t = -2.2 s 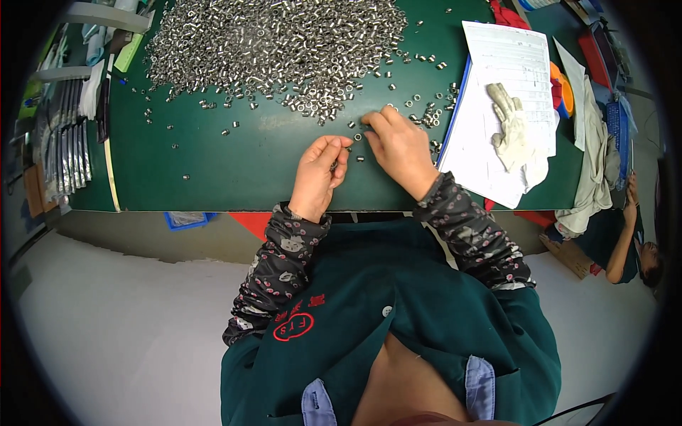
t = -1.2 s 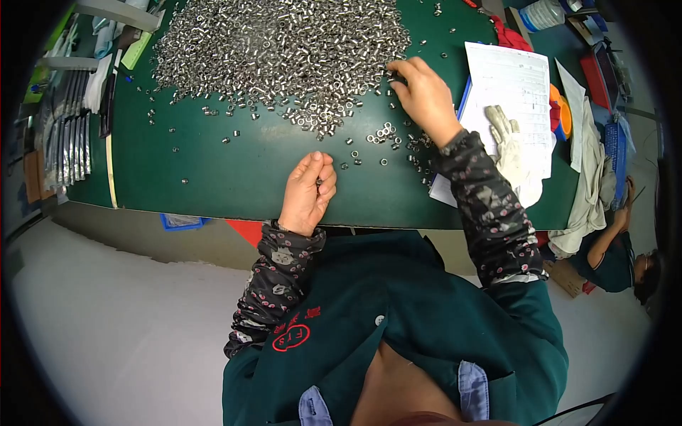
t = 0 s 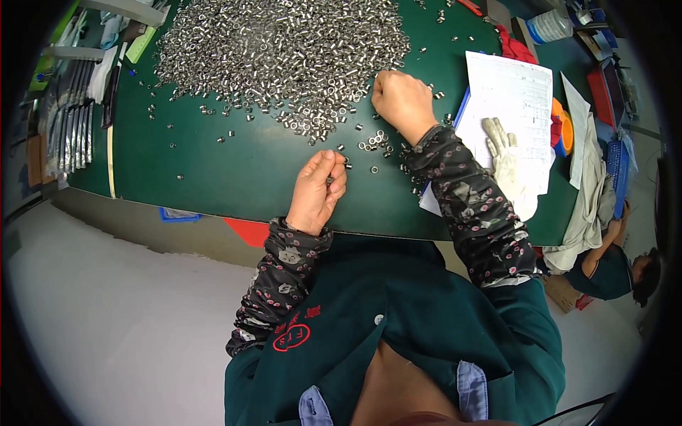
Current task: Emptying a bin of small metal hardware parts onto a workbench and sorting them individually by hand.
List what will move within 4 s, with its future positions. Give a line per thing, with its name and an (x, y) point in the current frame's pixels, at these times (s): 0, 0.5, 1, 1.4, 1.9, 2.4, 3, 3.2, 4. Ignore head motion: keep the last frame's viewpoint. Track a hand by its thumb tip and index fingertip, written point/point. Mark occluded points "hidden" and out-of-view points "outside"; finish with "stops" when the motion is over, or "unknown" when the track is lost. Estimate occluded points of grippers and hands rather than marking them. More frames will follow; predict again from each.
handful of small metal parts: (329, 180) (359, 162) (345, 164) (345, 163) (345, 162) (355, 158) (368, 154) (361, 156) (351, 159)
small metal ring: hidden hidden hidden hidden (379, 105) (383, 129) hidden hidden hidden
left hand: (329, 152)/(340, 160) (345, 132)/(370, 146) (345, 136)/(356, 146) unknown
right hand: (380, 91)/(384, 91) (373, 154)/(374, 152) (377, 101)/(379, 100) (377, 100)/(379, 98) (391, 109)/(391, 108) (395, 134)/(397, 132) (394, 152)/(391, 147) (393, 116)/(385, 110) (405, 96)/(400, 92)

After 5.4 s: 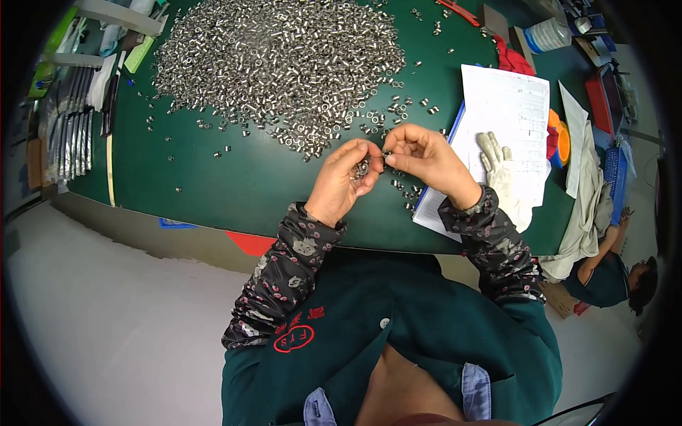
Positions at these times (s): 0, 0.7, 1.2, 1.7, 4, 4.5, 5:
handful of small metal parts: (360, 169) (345, 186) (354, 182) (362, 177) (316, 185) (323, 185) (329, 186)
left hand: (365, 142)/(377, 154) (349, 160)/(359, 166) unknown
right hand: (386, 163)/(386, 154) (378, 111)/(383, 111) (373, 108)/(378, 106) (380, 162)/(377, 160) (373, 124)/(370, 110) (381, 107)/(387, 107) (364, 134)/(357, 127)

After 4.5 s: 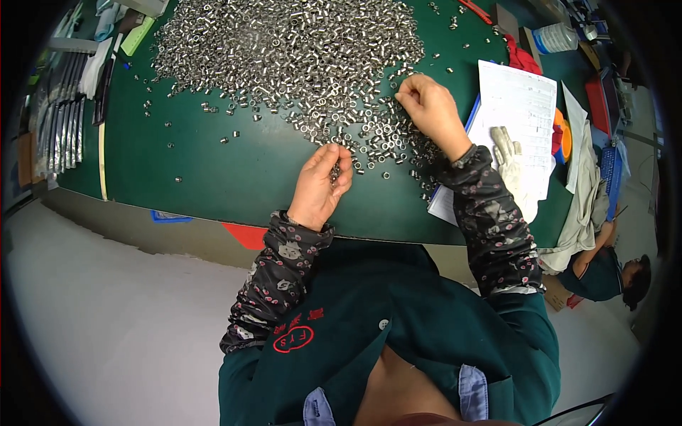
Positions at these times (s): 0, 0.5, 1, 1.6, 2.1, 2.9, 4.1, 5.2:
handful of small metal parts: (339, 174) (347, 174) (354, 175) (381, 173) hidden hidden hidden (405, 176)
small metal ring: hidden hidden (406, 139) (397, 148) (398, 147) (415, 150) (412, 150) hidden
right hand: (400, 96)/(406, 97) (382, 122)/(375, 115) (409, 136)/(410, 137) (405, 147)/(404, 146) (424, 135)/(420, 134) (426, 161)/(426, 160) (414, 163)/(413, 153) (429, 186)/(426, 178)

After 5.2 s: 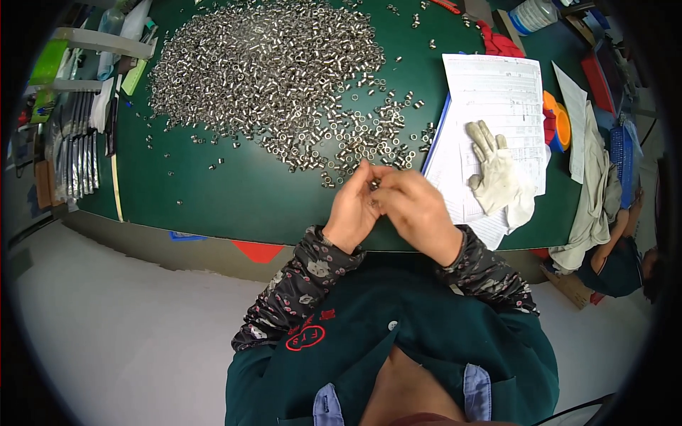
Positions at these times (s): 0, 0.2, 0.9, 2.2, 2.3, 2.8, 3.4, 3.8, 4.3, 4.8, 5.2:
handful of small metal parts: (374, 186) (367, 192) hidden (356, 199) (357, 200) hidden hidden hidden hidden hidden hidden
small metal ring: hidden hidden hidden hidden hidden hidden hidden hidden (356, 159) (350, 171) (349, 174)
left hand: (359, 162)/(384, 166) (358, 165)/(382, 175) (352, 169)/(358, 184) (358, 172)/(369, 182) (360, 173)/(371, 183) (354, 167)/(366, 169) (348, 176)/(356, 187) (336, 176)/(345, 187) (335, 165)/(345, 172) (342, 167)/(351, 174) (345, 171)/(354, 176)
right hand: (395, 194)/(389, 186) (380, 209)/(369, 195) (388, 148)/(391, 143) (404, 163)/(405, 163) (401, 166)/(403, 166) (391, 176)/(396, 177) (364, 171)/(367, 168) (366, 144)/(365, 141) (365, 163)/(367, 158) (362, 177)/(362, 172) (359, 178)/(359, 175)

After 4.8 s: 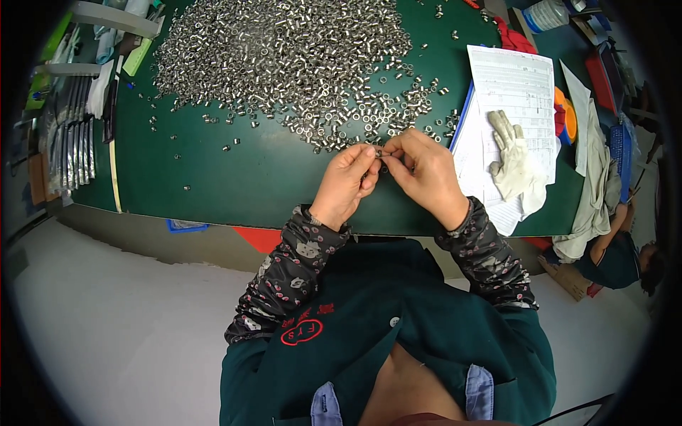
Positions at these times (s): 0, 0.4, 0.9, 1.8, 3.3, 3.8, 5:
small metal ring: (379, 153) (378, 157) (375, 157) (384, 147) (401, 150) hidden hidden
left hand: (371, 149)/(379, 156) (373, 153)/(381, 158) (367, 150)/(375, 164) (372, 149)/(367, 150) (364, 156)/(367, 155) (337, 169)/(357, 161) unknown
right hand: (393, 159)/(393, 154) (389, 160)/(389, 157) (390, 161)/(392, 158) (389, 162)/(388, 140) (407, 157)/(405, 145) (399, 138)/(380, 117) (403, 115)/(402, 108)

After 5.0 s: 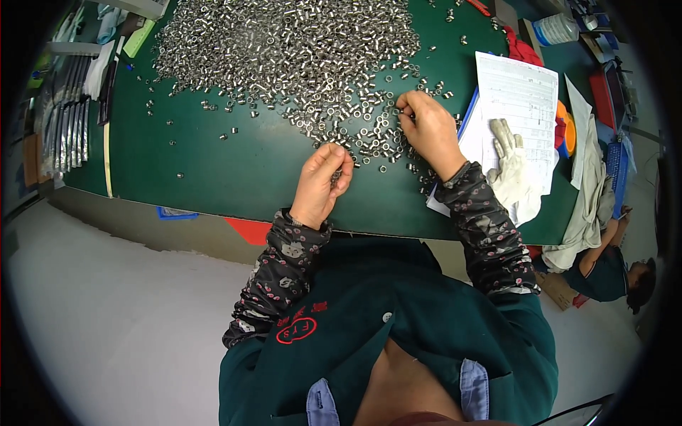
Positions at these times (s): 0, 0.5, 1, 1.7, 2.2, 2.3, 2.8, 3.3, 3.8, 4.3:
handful of small metal parts: hidden (336, 176) hidden hidden (365, 183) (365, 179) (356, 178) (347, 171) (327, 183) (326, 185)
right hand: (405, 116)/(405, 108) (404, 119)/(404, 110) (397, 141)/(399, 130) (395, 119)/(398, 116) (380, 176)/(374, 170) (388, 167)/(380, 161) (405, 101)/(412, 99) (399, 108)/(380, 92) (418, 124)/(411, 114) (395, 127)/(386, 124)

